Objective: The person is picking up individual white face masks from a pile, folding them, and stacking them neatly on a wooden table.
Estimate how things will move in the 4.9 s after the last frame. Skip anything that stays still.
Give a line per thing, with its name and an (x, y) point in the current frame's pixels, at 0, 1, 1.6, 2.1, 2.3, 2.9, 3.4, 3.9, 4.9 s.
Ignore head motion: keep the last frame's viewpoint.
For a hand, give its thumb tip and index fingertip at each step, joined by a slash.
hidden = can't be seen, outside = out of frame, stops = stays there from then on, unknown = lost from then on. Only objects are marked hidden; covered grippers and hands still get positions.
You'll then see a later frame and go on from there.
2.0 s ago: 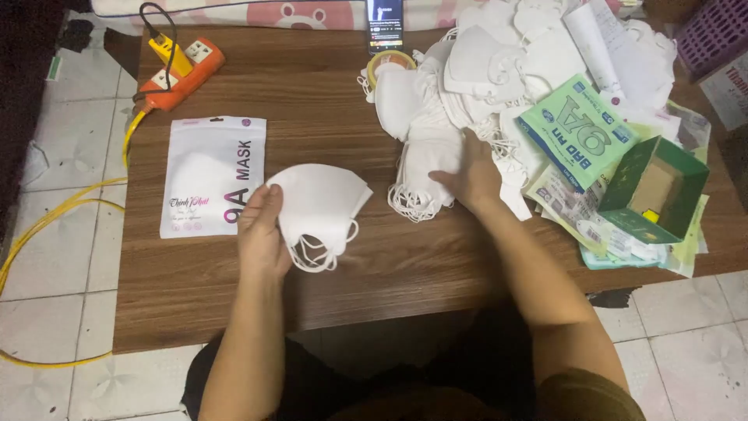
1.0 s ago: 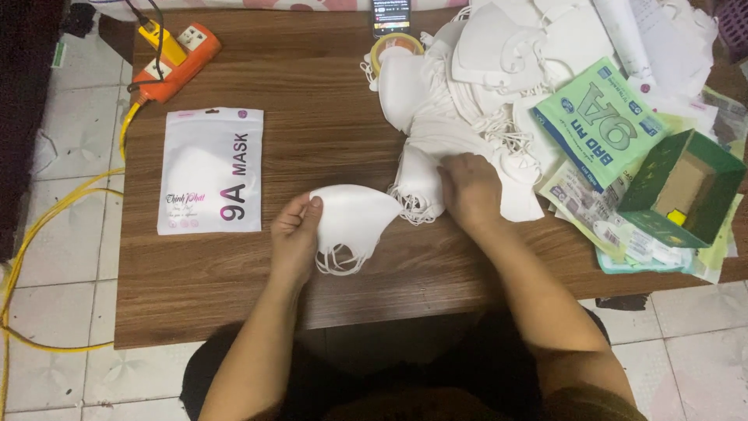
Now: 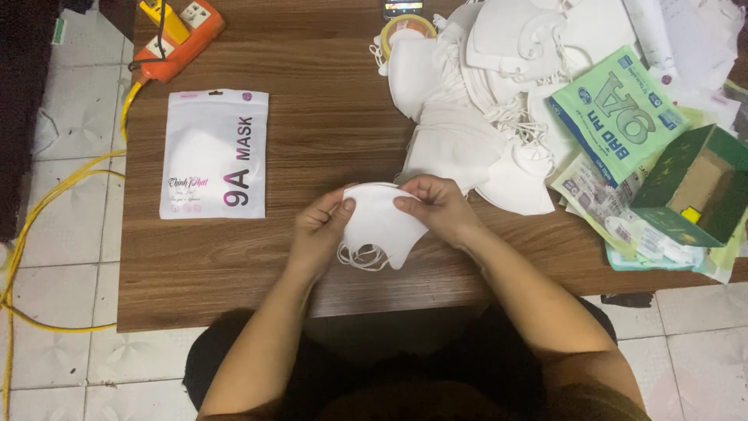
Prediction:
stack of white face masks: (376, 220) (365, 210) (366, 210) (351, 211) (366, 216) (375, 216) (371, 214) (356, 209) (372, 215)
white face mask: hidden (435, 165) (439, 164) (402, 210) (386, 218) hidden hidden hidden hidden
white face mask: hidden hidden hidden hidden hidden (446, 156) (438, 164) (424, 186) hidden
left hand: (354, 200)/(357, 187) (333, 193)/(338, 182) (336, 193)/(341, 183) (336, 193)/(341, 183) (341, 194)/(347, 185) (348, 199)/(352, 188) (343, 195)/(347, 184) (334, 191)/(337, 181) (346, 197)/(347, 185)
right hand: (393, 204)/(395, 198) (453, 169)/(454, 153) (468, 160)/(468, 154) (414, 190)/(415, 178) (397, 199)/(398, 193) (398, 191)/(401, 181) (459, 164)/(461, 141) (440, 167)/(440, 161) (437, 167)/(445, 145)

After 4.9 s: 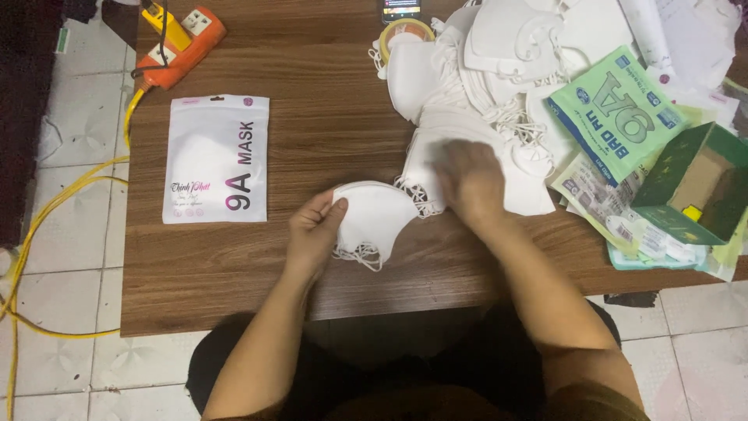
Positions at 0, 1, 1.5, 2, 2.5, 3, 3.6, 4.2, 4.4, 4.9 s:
stack of white face masks: (372, 218) (353, 215) (375, 222) (373, 217) (373, 216) (374, 219) (364, 213) (381, 226) stops
white face mask: (435, 164) (401, 210) (384, 224) hidden hidden hidden hidden hidden hidden hidden
white face mask: hidden hidden (439, 161) (439, 161) (439, 161) (437, 164) (434, 167) (386, 226) hidden hidden
left hand: (345, 199)/(346, 188) (340, 196)/(342, 184) (355, 204)/(353, 189) (347, 199)/(347, 187) (346, 198)/(346, 188) (347, 199)/(347, 188) (339, 196)/(339, 184) (357, 205)/(355, 192) (360, 207)/(357, 192) (351, 204)/(349, 184)
right hand: (436, 169)/(443, 147) (410, 195)/(412, 186) (389, 209)/(390, 203) (455, 172)/(460, 149) (455, 172)/(461, 154) (456, 174)/(460, 158) (453, 162)/(451, 152) (385, 213)/(391, 219) (381, 215)/(390, 220) (387, 224)/(393, 180)

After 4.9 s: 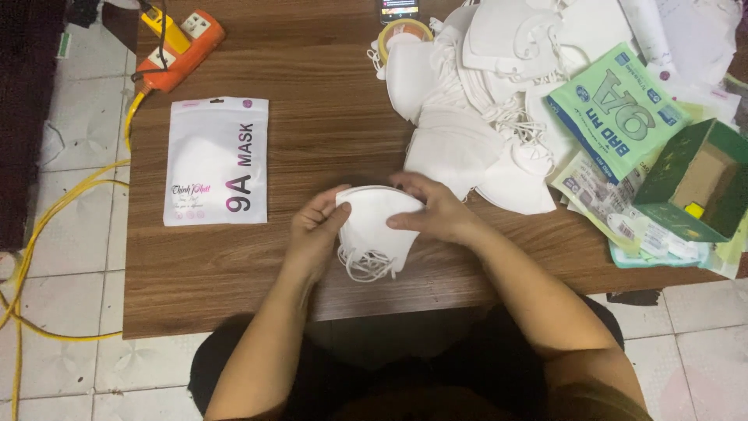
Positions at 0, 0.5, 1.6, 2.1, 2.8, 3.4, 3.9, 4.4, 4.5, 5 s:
stack of white face masks: (378, 225) (379, 224) (366, 217) (372, 222) (369, 208) (380, 221) (377, 235) (369, 233) (372, 238) (376, 239)
white face mask: (446, 154) (446, 154) (434, 166) (391, 219) hidden hidden hidden hidden hidden hidden
white face mask: hidden hidden hidden hidden (437, 161) (437, 161) (451, 159) (456, 160) (453, 162) (458, 154)
left hand: (349, 204)/(348, 185) (357, 219)/(363, 203) (346, 218)/(353, 203) (353, 205)/(356, 201) (349, 213)/(356, 201) (354, 210)/(354, 199) (357, 221)/(356, 212) (339, 218)/(342, 214) (344, 220)/(347, 216) (350, 219)/(355, 216)
right hand: (386, 224)/(391, 180) (399, 197)/(401, 184) (453, 158)/(465, 146) (405, 205)/(403, 198) (454, 173)/(461, 152) (458, 173)/(462, 156) (473, 153)/(481, 142) (490, 145)/(487, 147) (489, 147)/(486, 148) (496, 149)/(498, 143)

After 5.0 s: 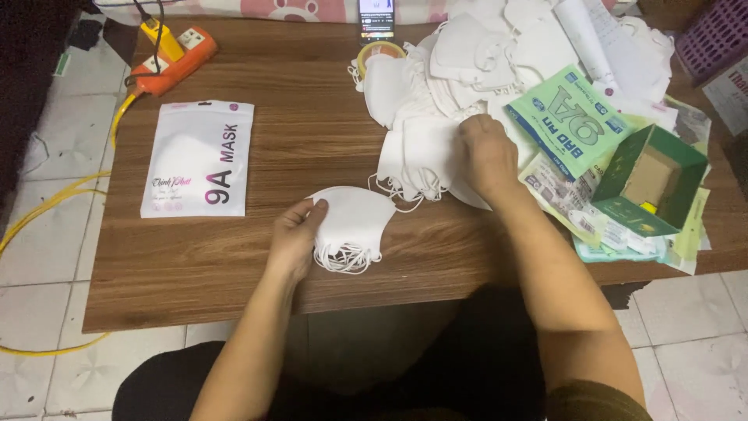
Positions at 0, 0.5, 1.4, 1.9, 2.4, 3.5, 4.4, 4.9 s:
stack of white face masks: (352, 222) (356, 221) (338, 219) (351, 218) (357, 223) (370, 220) (346, 254) (349, 250)
white face mask: (430, 149) (429, 148) (344, 211) hidden hidden hidden hidden hidden
left hand: (327, 201)/(332, 201) (333, 201)/(337, 198) (313, 205)/(314, 202) (311, 201)/(325, 194) (319, 205)/(330, 190) (346, 204)/(324, 179) (319, 191)/(359, 201) (313, 192)/(342, 202)
right hand: (463, 142)/(465, 136) (454, 152)/(457, 142) (364, 246)/(358, 183) (366, 244)/(360, 217) (373, 241)/(377, 228) (374, 220)/(369, 203) (357, 248)/(346, 218) (360, 251)/(350, 221)

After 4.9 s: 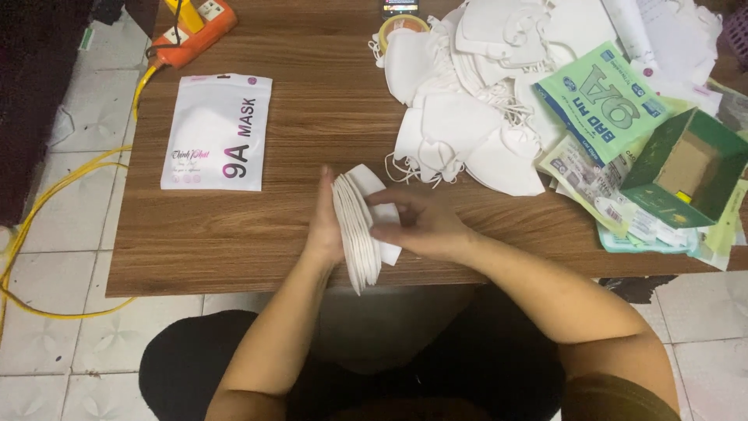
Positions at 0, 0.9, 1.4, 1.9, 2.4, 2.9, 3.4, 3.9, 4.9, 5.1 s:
left hand: (329, 168)/(358, 181) (332, 156)/(360, 166) (334, 166)/(353, 169) (332, 164)/(360, 171) (336, 164)/(358, 171) (336, 163)/(357, 168) (339, 165)/(355, 170) (333, 171)/(349, 175) (335, 173)/(358, 183) (361, 183)/(360, 187)
right hand: (375, 229)/(367, 198) (378, 216)/(368, 175) (374, 232)/(370, 207) (386, 206)/(367, 187) (378, 217)/(367, 186) (383, 229)/(377, 198) (379, 240)/(373, 197) (383, 227)/(371, 193) (383, 208)/(370, 175) (379, 219)/(376, 176)

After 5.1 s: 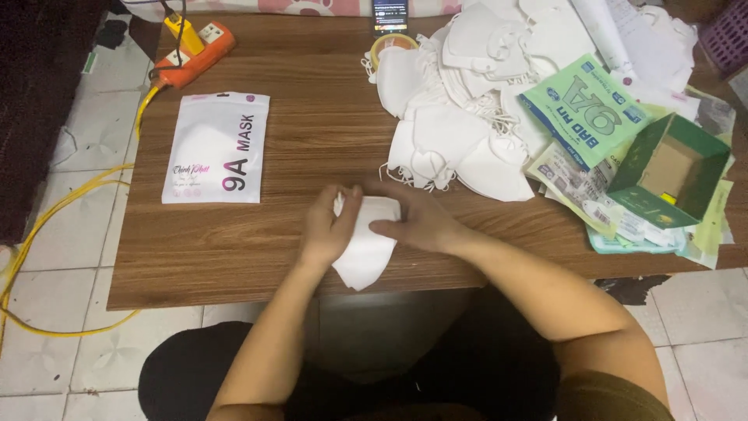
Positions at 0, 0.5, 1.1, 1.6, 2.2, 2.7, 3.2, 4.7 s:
stack of white face masks: (366, 237) (366, 199) (365, 199) (345, 184) (249, 147) (150, 152) (324, 169) (402, 157)
green 9A mask packet: (584, 113) (584, 113) (584, 113) (584, 113) (593, 99) (311, 192) (304, 215) (297, 213)
left hand: (356, 192)/(355, 196) (365, 217)/(350, 194) (380, 223)/(351, 183) (355, 203)/(337, 178) (273, 170)/(267, 164) (191, 167)/(177, 167) (333, 196)/(325, 188) (345, 219)/(334, 208)
right hand: (373, 225)/(369, 184) (389, 197)/(385, 177) (373, 222)/(380, 176) (419, 175)/(413, 156) (545, 129)/(553, 107) (364, 249)/(352, 247) (375, 188)/(359, 172) (402, 160)/(402, 125)

